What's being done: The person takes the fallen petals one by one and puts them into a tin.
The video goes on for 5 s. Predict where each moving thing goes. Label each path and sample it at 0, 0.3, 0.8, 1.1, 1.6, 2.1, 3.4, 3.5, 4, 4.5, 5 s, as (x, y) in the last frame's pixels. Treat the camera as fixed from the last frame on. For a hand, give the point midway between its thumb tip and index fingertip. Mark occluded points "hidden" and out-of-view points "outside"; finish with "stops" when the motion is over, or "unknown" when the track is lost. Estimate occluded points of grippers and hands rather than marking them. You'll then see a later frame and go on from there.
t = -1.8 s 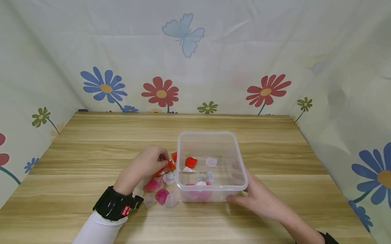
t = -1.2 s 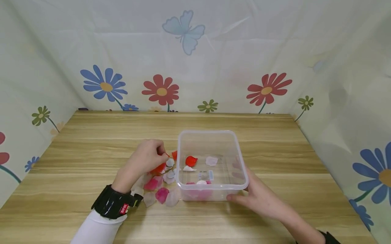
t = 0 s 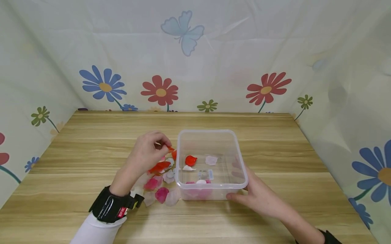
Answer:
red petal: (171, 149) (174, 148) (187, 156) (191, 160) (189, 182) stops
orange-red petal: (162, 165) (162, 165) (162, 165) (162, 165) (162, 165) (162, 165) (166, 164) (166, 163) (166, 155) (170, 148) (177, 140)
left hand: (174, 146) (177, 144) (191, 154) (196, 158) (192, 150) (176, 149) (171, 164) (171, 163) (171, 156) (174, 151) (180, 144)

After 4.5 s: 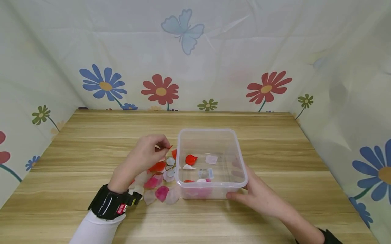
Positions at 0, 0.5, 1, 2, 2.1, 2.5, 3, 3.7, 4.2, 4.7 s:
orange-red petal: (170, 147) (177, 139) (192, 146) (198, 161) stops
left hand: (174, 150) (180, 143) (193, 151) (186, 144) (183, 142) (178, 148) (178, 163) (178, 164) (178, 162) (175, 156)

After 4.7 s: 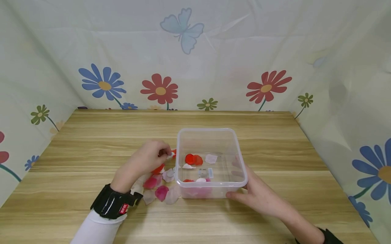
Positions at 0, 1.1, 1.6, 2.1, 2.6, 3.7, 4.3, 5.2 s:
bluish-white round petal: (171, 155) (189, 151) (195, 175) stops
orange-red petal: (158, 169) (158, 169) (158, 169) (158, 169) (158, 169) (159, 169) (160, 165) (166, 144)
left hand: (174, 156) (188, 155) (192, 156) (178, 141) (166, 159) (166, 165) (167, 160) (173, 143)

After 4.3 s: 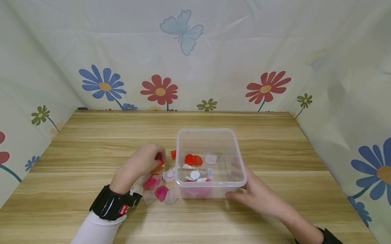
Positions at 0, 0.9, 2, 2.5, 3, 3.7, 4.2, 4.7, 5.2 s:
orange-red petal: (159, 165) (165, 144) (192, 153) (196, 161) stops
left hand: (167, 161) (173, 143) (198, 154) (197, 153) (180, 139) (174, 154) (167, 164) (168, 166) (168, 158)

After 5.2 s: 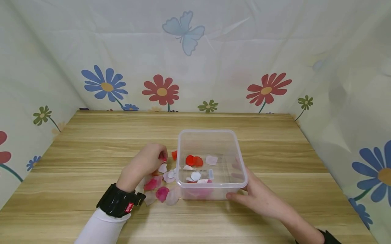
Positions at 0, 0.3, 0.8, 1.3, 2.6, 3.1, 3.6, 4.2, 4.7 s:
bright pink petal: (163, 160) (164, 157) (166, 142) (179, 142) (192, 177) stops
left hand: (169, 158) (170, 155) (172, 144) (183, 145) (195, 157) (179, 149) (163, 153) (154, 161) (152, 162)

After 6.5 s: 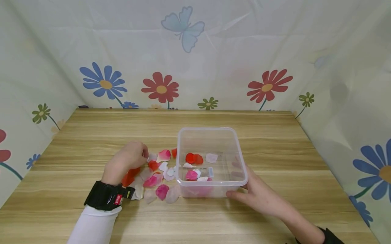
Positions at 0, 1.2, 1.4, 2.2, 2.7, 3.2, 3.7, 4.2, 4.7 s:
white petal: hidden hidden hidden (194, 152) (191, 169) stops
left hand: (152, 158) (156, 148) (164, 145) (195, 156) (193, 154) (172, 137) (159, 149) (159, 155) (158, 154)

